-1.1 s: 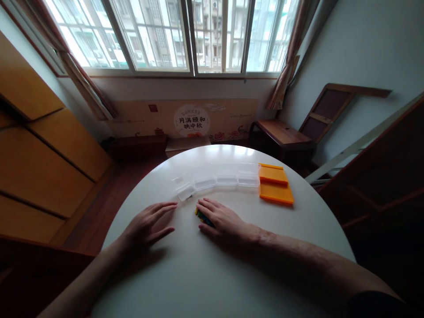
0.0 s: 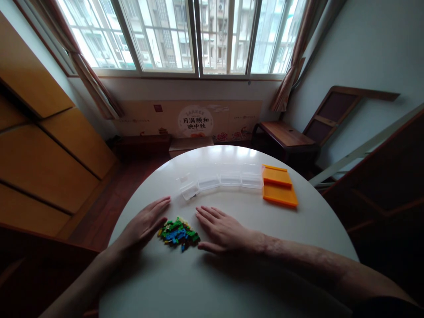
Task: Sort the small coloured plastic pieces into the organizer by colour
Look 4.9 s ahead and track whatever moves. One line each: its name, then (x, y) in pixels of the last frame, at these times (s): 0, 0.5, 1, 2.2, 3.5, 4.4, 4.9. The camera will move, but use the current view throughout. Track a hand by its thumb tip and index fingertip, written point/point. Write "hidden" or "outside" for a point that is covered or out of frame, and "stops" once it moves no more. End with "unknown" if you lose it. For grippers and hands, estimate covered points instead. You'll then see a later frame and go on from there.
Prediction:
pile of small coloured plastic pieces: (178, 234) (177, 233) (178, 227) (178, 227) (182, 233) (244, 210) (235, 211)
left hand: (166, 218)/(172, 201) (178, 248)/(183, 209) (210, 226)/(211, 197) (245, 231)/(242, 200) (190, 246)/(192, 207) (253, 222)/(252, 193) (218, 195)/(218, 179)
right hand: (196, 251)/(194, 215) (185, 239)/(183, 214) (241, 220)/(234, 195) (246, 223)/(245, 197) (246, 224)/(244, 198) (253, 215)/(244, 196) (245, 193)/(240, 179)

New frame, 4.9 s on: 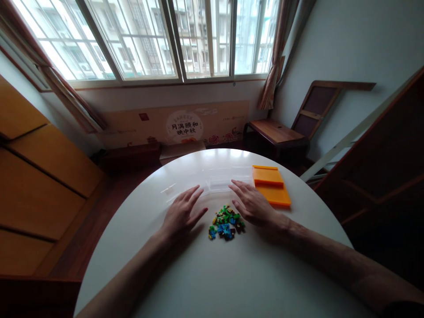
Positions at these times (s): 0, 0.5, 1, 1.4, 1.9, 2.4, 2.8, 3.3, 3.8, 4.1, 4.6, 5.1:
green plastic piece: hidden hidden hidden hidden hidden (238, 212) (260, 186) (259, 188) (259, 190) (260, 191) stops
left hand: (206, 207)/(205, 189) (210, 212)/(207, 194) (189, 204)/(186, 196) (183, 206)/(187, 200) (210, 222)/(210, 217) (213, 227)/(215, 225) (213, 224)/(214, 226) (214, 225)/(216, 227) (213, 223)/(214, 227) (211, 220)/(211, 223) (212, 216)/(214, 217) (225, 221)/(226, 221)
right hand: (235, 202)/(229, 186) (232, 208)/(226, 192) (233, 210)/(224, 196) (233, 209)/(224, 197) (239, 216)/(235, 214) (238, 213)/(237, 213) (264, 187)/(260, 186) (260, 189)/(257, 187) (256, 192)/(252, 183) (253, 195)/(245, 189) (242, 214)/(233, 211) (236, 224)/(231, 218)

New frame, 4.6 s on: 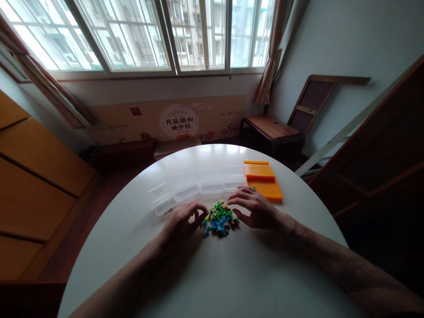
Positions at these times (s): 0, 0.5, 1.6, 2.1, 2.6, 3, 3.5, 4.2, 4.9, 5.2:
tiny green plastic piece: hidden hidden (250, 186) (259, 189) (267, 192) stops
green plastic piece: hidden hidden hidden hidden (236, 224) (240, 210) (250, 187) (259, 189) stops
left hand: (204, 213)/(206, 215) (217, 219)/(218, 219) (206, 215)/(208, 214) (210, 220)/(212, 221) stops
right hand: (235, 211)/(226, 208) (229, 221)/(223, 216) (252, 187)/(252, 190) (246, 203)/(245, 204) (239, 227)/(237, 224) (242, 211)/(241, 211) (252, 190)/(250, 191) (231, 219)/(229, 221) (231, 215)/(230, 215) (239, 202)/(239, 204)

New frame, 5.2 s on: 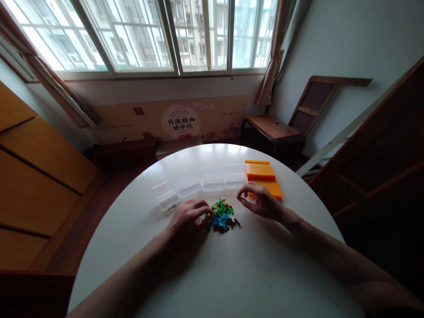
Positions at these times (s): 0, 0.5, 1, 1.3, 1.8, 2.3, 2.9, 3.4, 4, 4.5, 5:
green plastic piece: hidden hidden hidden (234, 210) (237, 201) (253, 180) (259, 182) stops
green plastic piece: hidden hidden hidden hidden hidden hidden hidden hidden hidden (232, 208) (238, 199)
right hand: (240, 199)/(239, 200) (246, 197)/(244, 193) (237, 211)/(234, 210) (235, 215)/(233, 214) (238, 204)/(236, 205) (256, 184)/(253, 183) (237, 203)/(229, 197) (237, 201)/(236, 204) (257, 184)/(252, 182) (234, 214)/(229, 214) (240, 199)/(238, 201)

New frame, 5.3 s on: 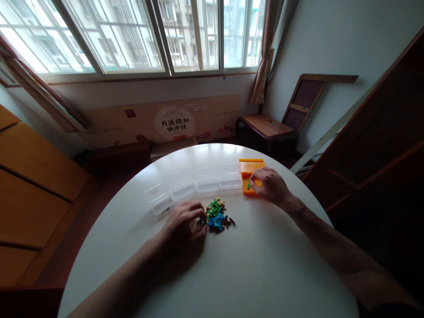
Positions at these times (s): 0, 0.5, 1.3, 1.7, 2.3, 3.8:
left hand: (204, 225)/(206, 223) (205, 222)/(206, 223) (207, 215)/(208, 215) (216, 221)/(215, 220) stops
right hand: (252, 181)/(253, 183) (240, 189)/(242, 192) (228, 211)/(227, 212) (221, 223)/(221, 218) (233, 200)/(234, 202) (227, 214)/(226, 214)

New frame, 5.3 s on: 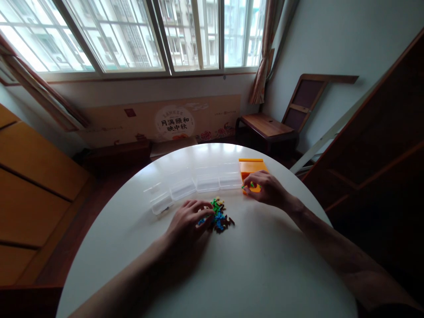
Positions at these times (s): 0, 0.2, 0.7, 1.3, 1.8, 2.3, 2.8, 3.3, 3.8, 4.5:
long green plastic piece: hidden hidden hidden hidden hidden hidden (224, 211) (256, 180) (258, 183) (258, 183)
left hand: (212, 217)/(215, 215) (212, 218)/(216, 216) (211, 214)/(214, 213) (212, 215)/(212, 215) (211, 214)/(212, 216) (212, 213)/(212, 214) (216, 217)/(216, 218) (201, 218)/(202, 216) (206, 219)/(208, 218) (209, 220)/(211, 219)
right hand: (247, 188)/(247, 188) (252, 184)/(252, 184) (250, 184)/(250, 184) (242, 186)/(244, 188) (234, 197)/(235, 201) (227, 214)/(222, 209) (225, 214)/(226, 215) (254, 181)/(259, 184) (228, 209)/(224, 209) (225, 216)/(220, 216)

